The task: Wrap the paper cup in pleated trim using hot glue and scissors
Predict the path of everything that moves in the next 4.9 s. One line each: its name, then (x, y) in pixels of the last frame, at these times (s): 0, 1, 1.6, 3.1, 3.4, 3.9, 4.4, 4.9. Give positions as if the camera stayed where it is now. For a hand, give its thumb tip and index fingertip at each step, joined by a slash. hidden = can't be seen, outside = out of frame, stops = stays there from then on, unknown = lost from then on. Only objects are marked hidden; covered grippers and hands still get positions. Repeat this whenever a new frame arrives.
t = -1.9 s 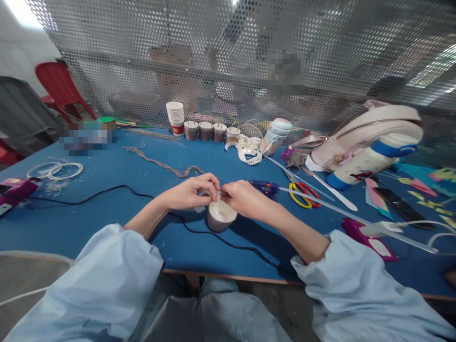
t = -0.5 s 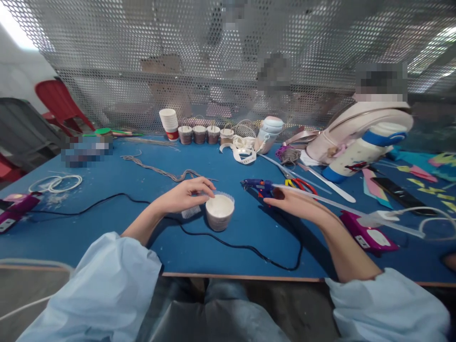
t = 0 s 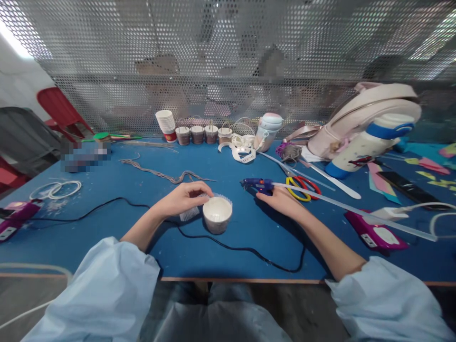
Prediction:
pale blue pleated trim: (190, 214) (190, 213) (190, 214) (190, 214) (191, 214) (191, 213) (196, 205) (195, 209)
blue hot glue gun: (259, 186) (241, 219) (234, 221) (235, 220) (236, 219) (264, 203) (260, 193) (263, 190)
left hand: (210, 198)/(213, 199) (212, 197)/(212, 199) (214, 198)/(213, 200) (214, 199)/(213, 199) (215, 199)/(214, 199) (212, 198)/(212, 199) (206, 207)/(207, 205) (202, 210)/(205, 209)
right hand: (259, 193)/(260, 196) (245, 223)/(241, 223) (237, 223)/(239, 225) (238, 229)/(238, 231) (238, 228)/(240, 231) (254, 214)/(255, 214) (255, 199)/(257, 200) (267, 200)/(269, 204)

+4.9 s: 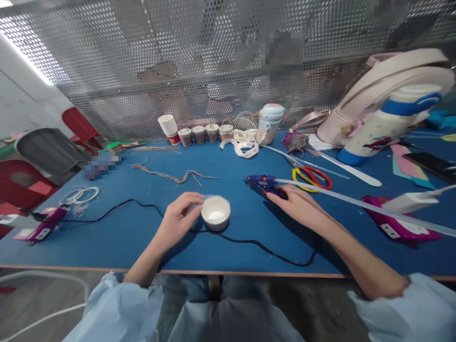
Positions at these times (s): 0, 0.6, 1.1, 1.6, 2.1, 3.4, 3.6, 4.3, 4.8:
twine-wrapped paper cup: (216, 214) (217, 217) (218, 218) stops
left hand: (202, 207)/(205, 206) (203, 207)/(206, 205) (203, 212)/(207, 205) (203, 209)/(206, 207) (204, 211)/(206, 208) (205, 209)/(202, 198) (204, 209)/(202, 198) stops
right hand: (270, 194)/(273, 198) (216, 202)/(207, 202) (220, 198)/(214, 204) (220, 204)/(214, 206) (217, 200)/(213, 206) (209, 206)/(212, 209) (210, 205)/(213, 208) stops

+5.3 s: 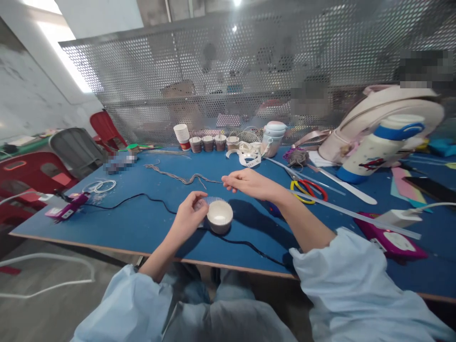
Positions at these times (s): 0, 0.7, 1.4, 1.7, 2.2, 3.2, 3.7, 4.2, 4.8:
twine-wrapped paper cup: (219, 217) (222, 217) (224, 217) (224, 218) (228, 217) (233, 227) (235, 229) (234, 225) (234, 223)
pale blue pleated trim: (204, 203) (202, 209) (185, 204) (186, 203) (193, 198) (195, 207) stops
blue hot glue gun: (273, 207) (273, 207) (273, 207) (255, 190) (256, 185) (242, 215) (242, 218) (243, 219) (248, 213)
left hand: (207, 205)/(207, 196) (214, 226)/(205, 196) (218, 205)/(228, 201) (218, 206)/(227, 207) (217, 209)/(228, 209) (223, 224)/(234, 215) (224, 225)/(234, 223) (223, 217)/(233, 213) (222, 215)/(231, 216)
right hand: (221, 178)/(225, 189) (242, 209)/(235, 207) (284, 208)/(278, 200) (265, 201)/(265, 195) (264, 198)/(262, 198) (262, 225)/(255, 231) (263, 224)/(258, 233) (264, 222)/(260, 231) (259, 221)/(258, 224)

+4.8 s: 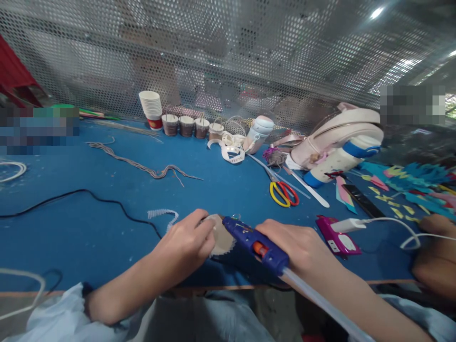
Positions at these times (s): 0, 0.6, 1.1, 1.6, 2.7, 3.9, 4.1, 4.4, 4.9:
twine-wrapped paper cup: (221, 237) (215, 230) stops
pale blue pleated trim: (170, 217) (160, 214) (162, 216) (179, 235) (179, 237) (181, 239) (181, 237) (182, 238) (203, 210)
blue hot glue gun: (255, 246) (272, 204) (262, 202) (261, 202) (259, 203) (252, 196) stops
left hand: (208, 229)/(217, 228) (210, 216)/(213, 207) (209, 211)/(213, 211) (210, 212)/(211, 210) (209, 210)/(208, 212) (206, 210)/(206, 210) (206, 210)/(207, 212) stops
right hand: (260, 246)/(255, 247) (264, 212)/(270, 219) (257, 207)/(257, 216) (258, 207)/(255, 211) (256, 210)/(254, 213) (218, 215)/(216, 208) (215, 208)/(213, 211) (215, 209)/(214, 213) (218, 210)/(215, 215)

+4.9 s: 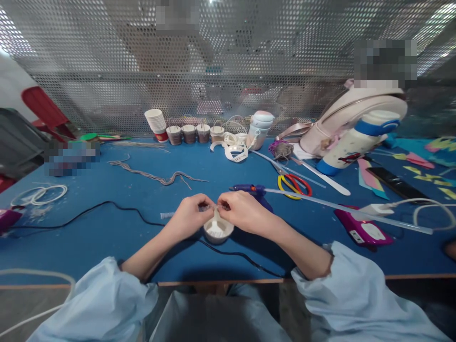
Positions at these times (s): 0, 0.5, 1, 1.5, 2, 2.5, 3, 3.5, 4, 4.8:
pale blue pleated trim: (208, 209) (209, 210) (213, 210) (192, 222) (194, 214) (196, 211) (209, 202) (212, 203) (211, 200) (203, 184)
left hand: (212, 209)/(215, 212) (210, 210)/(214, 212) (212, 210)/(215, 211) (189, 209)/(187, 201) (213, 245)/(209, 225) (199, 231)/(204, 211) (204, 213)/(206, 194) (205, 215)/(208, 202) (194, 207)/(202, 196) (208, 163)/(207, 153)
right hand: (222, 209)/(220, 213) (219, 209)/(221, 214) (224, 213)/(222, 215) (229, 194)/(228, 205) (228, 197)/(224, 208) (231, 194)/(228, 208) (231, 193)/(228, 207) (232, 194)/(228, 210) (232, 191)/(230, 204) (227, 194)/(222, 198)

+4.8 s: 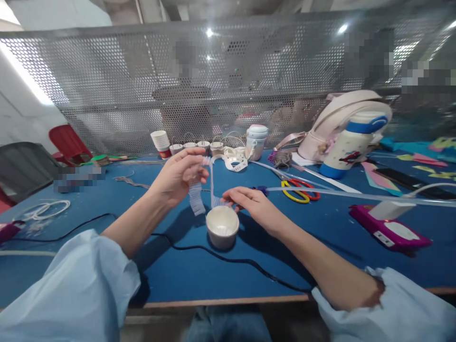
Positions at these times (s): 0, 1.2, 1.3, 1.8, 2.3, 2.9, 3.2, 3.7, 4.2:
twine-wrapped paper cup: (222, 228) (223, 226) (224, 227) (224, 224) (224, 227) (217, 229) (214, 228) (214, 224) (212, 223)
pale blue pleated trim: (202, 181) (221, 192) (218, 193) (213, 198) (214, 198) (215, 201) (213, 201) (208, 198) (199, 204)
left hand: (206, 158)/(205, 151) (217, 209)/(215, 211) (218, 207)/(216, 211) (225, 237)/(222, 209) (225, 238)/(224, 202) (194, 232)/(217, 205) (209, 208)/(217, 195) (206, 200)/(218, 191) (214, 201)/(218, 201)
right hand: (227, 191)/(222, 199) (221, 193)/(223, 190) (222, 192)/(223, 190) (227, 195)/(226, 189) (228, 195)/(227, 190) (240, 206)/(235, 198) (227, 235)/(214, 228) (231, 223)/(221, 227) (230, 217)/(214, 217)

